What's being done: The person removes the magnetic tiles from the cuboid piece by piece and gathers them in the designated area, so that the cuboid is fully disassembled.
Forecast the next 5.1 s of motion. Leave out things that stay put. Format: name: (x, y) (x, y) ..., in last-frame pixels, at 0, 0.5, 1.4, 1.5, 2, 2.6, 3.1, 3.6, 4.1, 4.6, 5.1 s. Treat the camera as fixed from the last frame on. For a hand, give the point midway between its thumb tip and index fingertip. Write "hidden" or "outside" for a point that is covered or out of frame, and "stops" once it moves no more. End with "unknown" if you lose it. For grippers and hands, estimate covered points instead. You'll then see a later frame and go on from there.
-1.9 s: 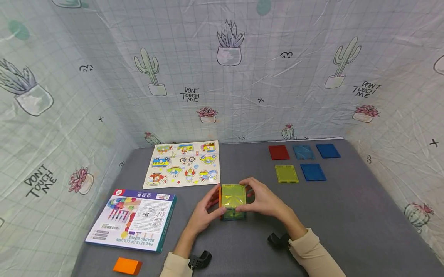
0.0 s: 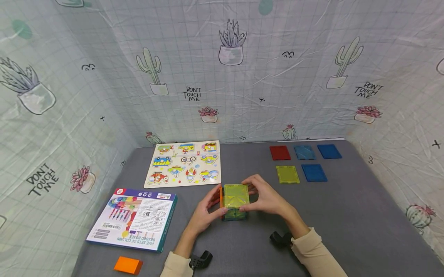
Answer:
yellow square magnetic tile: (237, 195) (245, 191) (252, 179) (253, 177) (263, 170) (278, 166) (298, 163) (317, 161) (334, 161) (344, 168) (342, 171)
right hand: (239, 197) (247, 192) (255, 181) (256, 180) (266, 174) (282, 170) (303, 167) (321, 166) (337, 164) (349, 171) (349, 173)

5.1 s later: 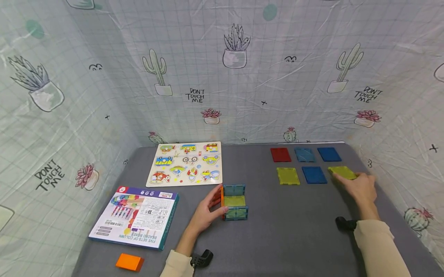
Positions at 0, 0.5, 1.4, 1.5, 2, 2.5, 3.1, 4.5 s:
right hand: (348, 175) (346, 175) (346, 177) (346, 177) (346, 171) (343, 165) (331, 160) (297, 154)

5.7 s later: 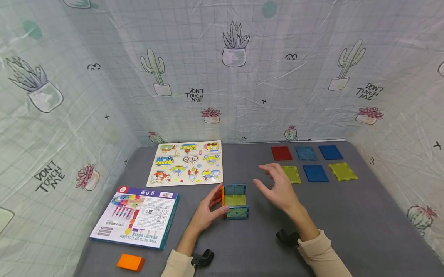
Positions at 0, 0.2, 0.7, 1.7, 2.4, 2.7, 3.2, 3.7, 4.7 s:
light blue square magnetic tile: (237, 213) (237, 213) (237, 213) (236, 213) (238, 220) (240, 217) (243, 217) (242, 211) (266, 193)
right hand: (255, 176) (248, 183) (236, 200) (238, 214) (241, 224) (243, 222) (244, 220) (248, 214) (271, 191)

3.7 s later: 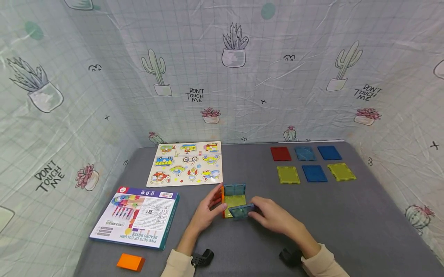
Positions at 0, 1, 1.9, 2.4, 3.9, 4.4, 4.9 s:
light blue square magnetic tile: (241, 211) (266, 193) (285, 196) (289, 204) (295, 201) stops
right hand: (248, 214) (270, 191) (291, 191) (295, 198) (304, 202) (303, 202) (300, 195)

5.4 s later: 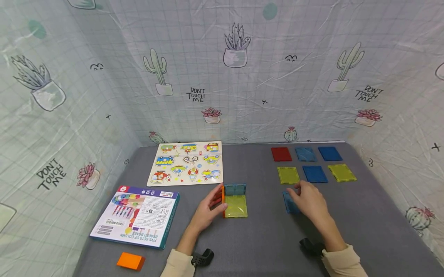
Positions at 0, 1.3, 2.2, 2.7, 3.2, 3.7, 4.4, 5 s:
right hand: (291, 192) (260, 184) (246, 190) (238, 196) (232, 204) (237, 189) (239, 192) (241, 193)

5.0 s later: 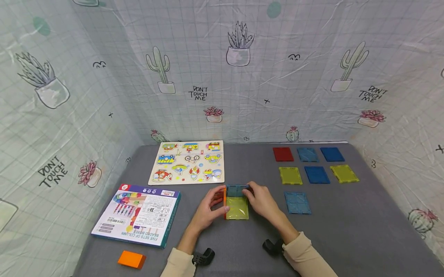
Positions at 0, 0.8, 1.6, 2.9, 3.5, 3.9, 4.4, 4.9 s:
light blue square magnetic tile: (237, 191) (239, 187) (248, 180) (292, 175) (317, 180) (324, 187) (327, 196) (329, 200)
right hand: (243, 193) (245, 192) (251, 181) (298, 173) (326, 177) (334, 181) (336, 190) (332, 195)

